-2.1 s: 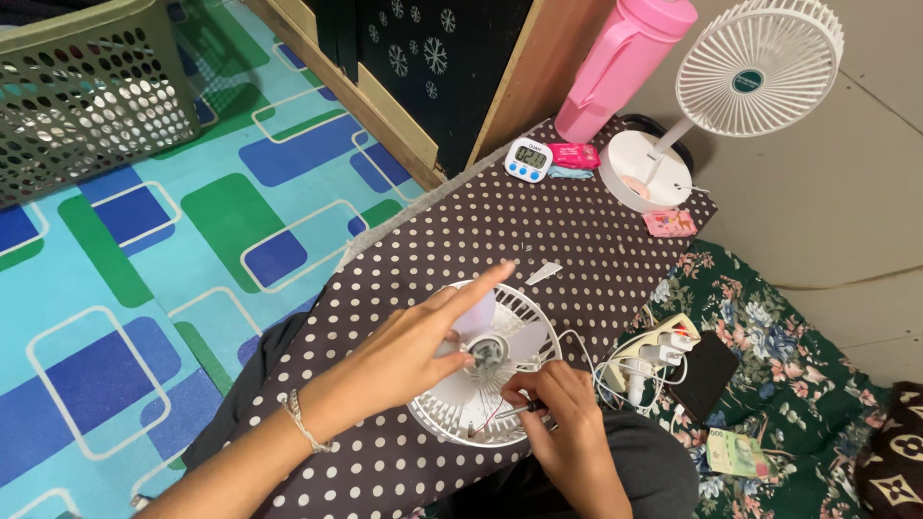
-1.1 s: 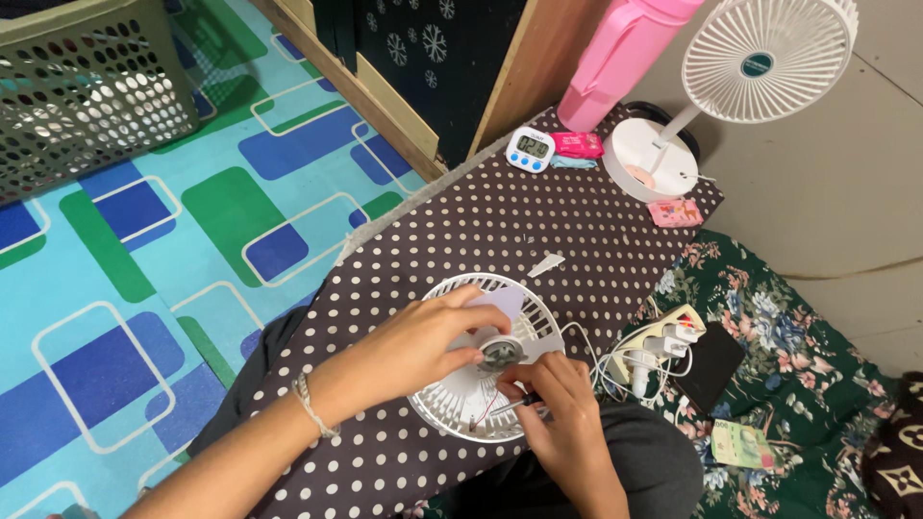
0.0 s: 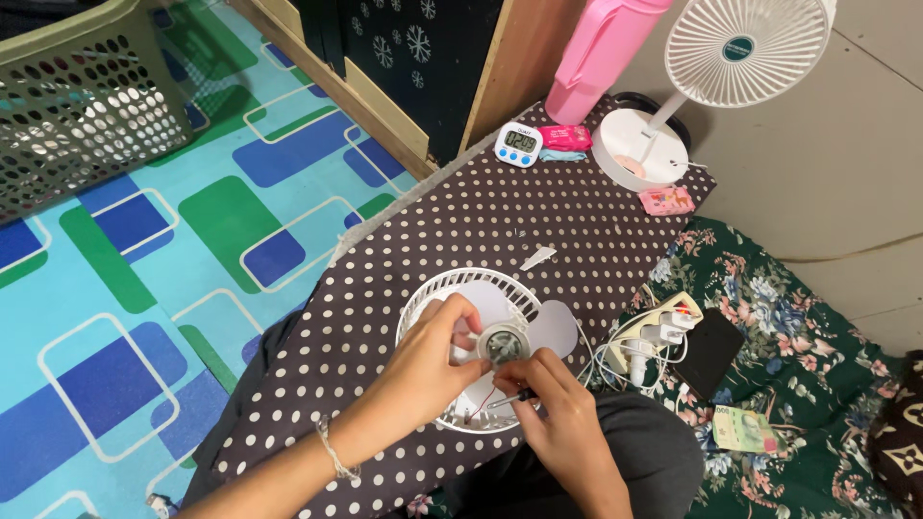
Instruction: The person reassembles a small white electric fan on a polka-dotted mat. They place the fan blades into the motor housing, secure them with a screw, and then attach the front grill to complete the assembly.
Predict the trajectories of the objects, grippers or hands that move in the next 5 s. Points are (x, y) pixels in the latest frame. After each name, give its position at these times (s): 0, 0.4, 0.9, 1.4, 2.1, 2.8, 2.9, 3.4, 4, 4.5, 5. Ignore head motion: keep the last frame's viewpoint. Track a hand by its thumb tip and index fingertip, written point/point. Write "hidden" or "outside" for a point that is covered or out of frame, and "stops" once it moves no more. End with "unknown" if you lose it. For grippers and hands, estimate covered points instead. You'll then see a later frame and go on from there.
translucent white fan blades with motor: (502, 343) (486, 353) (486, 356) (486, 353) (483, 357) (480, 355) stops
small black-handled screwdriver: (522, 395) (518, 391) (512, 394) (518, 397) (518, 385) (515, 380) (514, 377) (516, 371) (509, 388) (506, 380) (503, 375)
left hand: (486, 364)/(477, 323) (470, 370)/(473, 331) (476, 395)/(481, 333) (462, 371)/(500, 345) (486, 392)/(492, 338) (484, 384)/(487, 334) (483, 384)/(487, 330) (487, 377)/(489, 327) (490, 371)/(484, 327) (488, 375)/(482, 327) (481, 377)/(481, 327)
right hand: (515, 395)/(506, 371) (513, 394)/(504, 371) (515, 394)/(504, 373) (514, 398)/(506, 373) (510, 380)/(500, 360) (509, 382)/(497, 360) (509, 378)/(496, 358) (502, 373)/(503, 356) (510, 388)/(501, 364) stops

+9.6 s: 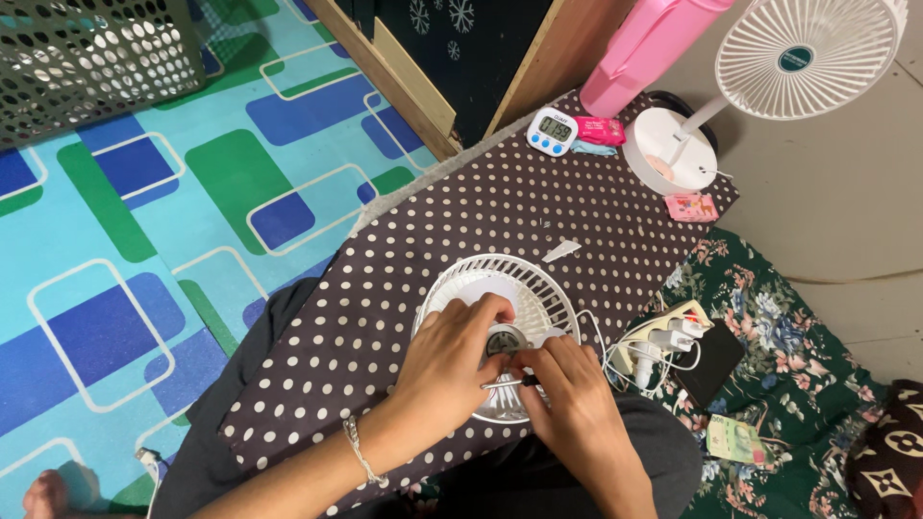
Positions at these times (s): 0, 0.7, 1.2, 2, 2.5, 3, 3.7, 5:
small black-handled screwdriver: (524, 381) (524, 372) (528, 366) (526, 367) (525, 375) (533, 376) (526, 388) (590, 356)
left hand: (506, 362)/(504, 319) (504, 371)/(507, 327) (490, 371)/(505, 328) (498, 368)/(504, 325) (511, 368)/(504, 325) (500, 365)/(504, 325) (493, 368)/(502, 334) (501, 382)/(516, 348)
right hand: (524, 385)/(520, 364) (526, 378)/(517, 356) (537, 372)/(523, 351) (525, 376)/(523, 353) (523, 384)/(523, 359) (521, 376)/(524, 361) (514, 384)/(520, 370) (556, 356)/(579, 316)

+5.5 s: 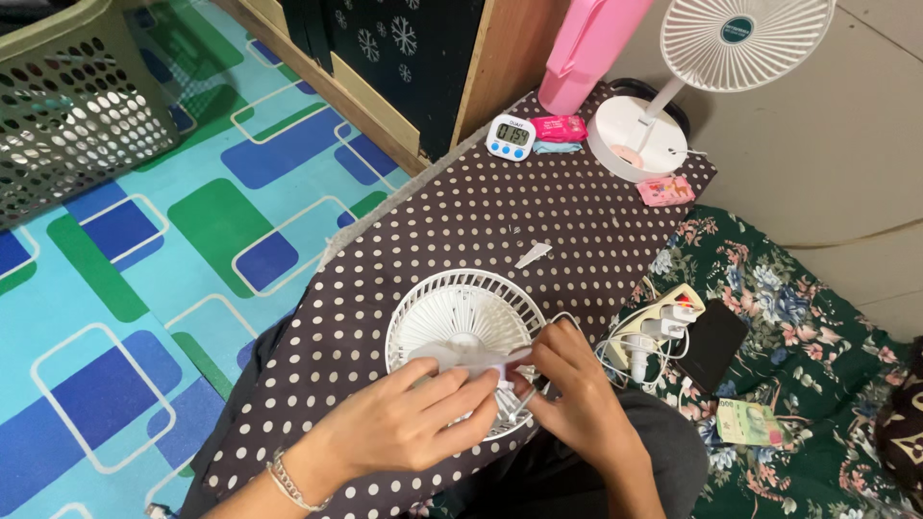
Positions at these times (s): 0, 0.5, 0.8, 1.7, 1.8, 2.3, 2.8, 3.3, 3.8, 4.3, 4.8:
translucent white fan blades with motor: (473, 363) (478, 378) (474, 380) (464, 355) (461, 353) (453, 345) (459, 343) (453, 349) (454, 353) stops
small black-handled screwdriver: (537, 389) (544, 407) (540, 406) (501, 370) (500, 367) (501, 362) (501, 368) (520, 367) (570, 369) (557, 368) (552, 369)
left hand: (468, 419)/(481, 402) (451, 397)/(457, 316) (457, 427)/(489, 322) (454, 428)/(505, 310) (447, 423)/(509, 305) (422, 416)/(504, 309) (447, 399)/(464, 291) (433, 380)/(484, 294) (425, 380)/(490, 312) (425, 379)/(489, 319) (424, 383)/(481, 323)
right hand: (514, 382)/(526, 365) (516, 390)/(510, 366) (509, 389)/(507, 368) (497, 380)/(500, 346) (491, 380)/(497, 342) (487, 372)/(501, 330) (490, 371)/(498, 358) (510, 356)/(505, 338) (547, 335)/(542, 327) (536, 336)/(531, 329) (531, 337)/(527, 331)

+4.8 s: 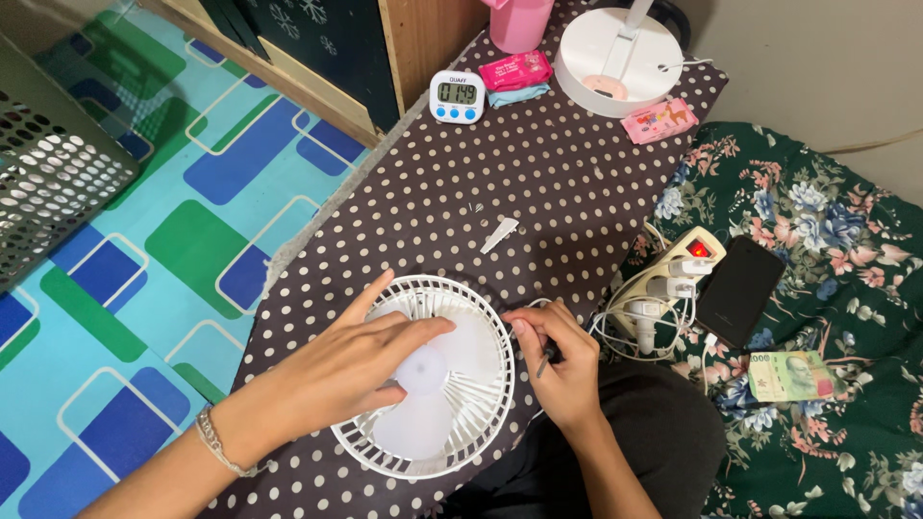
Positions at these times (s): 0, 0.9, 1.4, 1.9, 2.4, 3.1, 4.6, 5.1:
translucent white fan blades with motor: (423, 369) (421, 364) (423, 369) (424, 376) (434, 375) (439, 377) (421, 368) (421, 368)
round white fan grill housing: (423, 376) (423, 376) (423, 377) (422, 375) (433, 363) (435, 362) (419, 370) (419, 370)
small black-handled screwdriver: (547, 355) (549, 365) (550, 364) (558, 361) (555, 363) (554, 363) (598, 336) (592, 332)
left hand: (399, 398)/(448, 323) (400, 399)/(461, 317) (380, 385)/(454, 316) (375, 419)/(428, 363) (407, 390)/(415, 366) (423, 384)/(422, 374) (456, 241)/(456, 230) (444, 370)/(445, 365)
right hand: (518, 322)/(512, 316) (514, 334)/(511, 322) (520, 330)/(515, 315) (528, 327)/(525, 315) (526, 330)/(525, 320) (523, 327)/(523, 320) (560, 298)/(556, 286) (556, 299)/(550, 288)

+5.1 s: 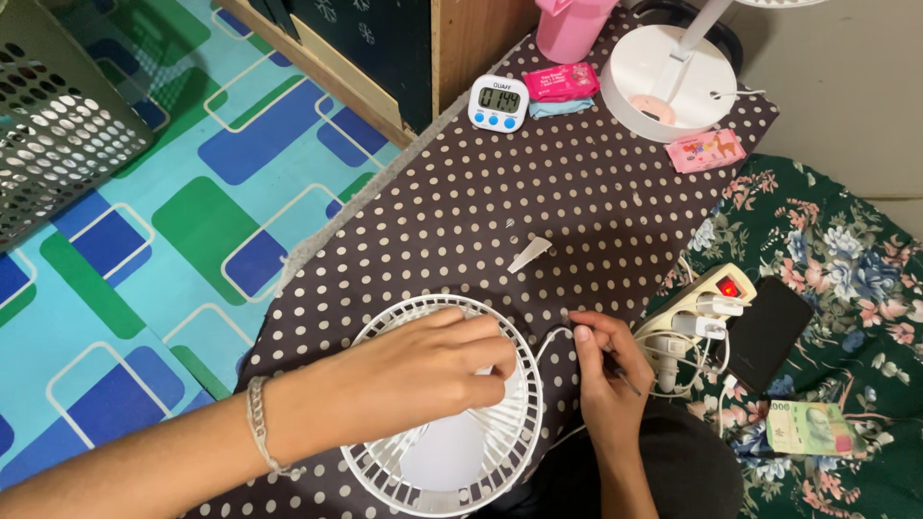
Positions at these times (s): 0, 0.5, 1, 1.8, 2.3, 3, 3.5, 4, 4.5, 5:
small black-handled screwdriver: (617, 371) (619, 375) (615, 373) (613, 372) (643, 459) (557, 478) (564, 445) (557, 444) (540, 443) (537, 438)
left hand: (469, 410)/(469, 404) (480, 409)/(470, 404) (478, 397)/(468, 395) (473, 397)/(473, 392) (491, 403)/(480, 389) (479, 408)/(471, 397) (402, 424)/(419, 374) (481, 483)/(458, 375) (399, 448)/(438, 375) (396, 424)/(448, 359)
right hand: (582, 331)/(576, 319) (579, 332)/(573, 320) (575, 332)/(572, 319) (573, 334)/(570, 320) (579, 384)/(589, 369) (508, 403)/(513, 390) (525, 409)/(520, 394) (511, 413)/(507, 396) (506, 434)/(493, 407) (504, 414)/(497, 397)

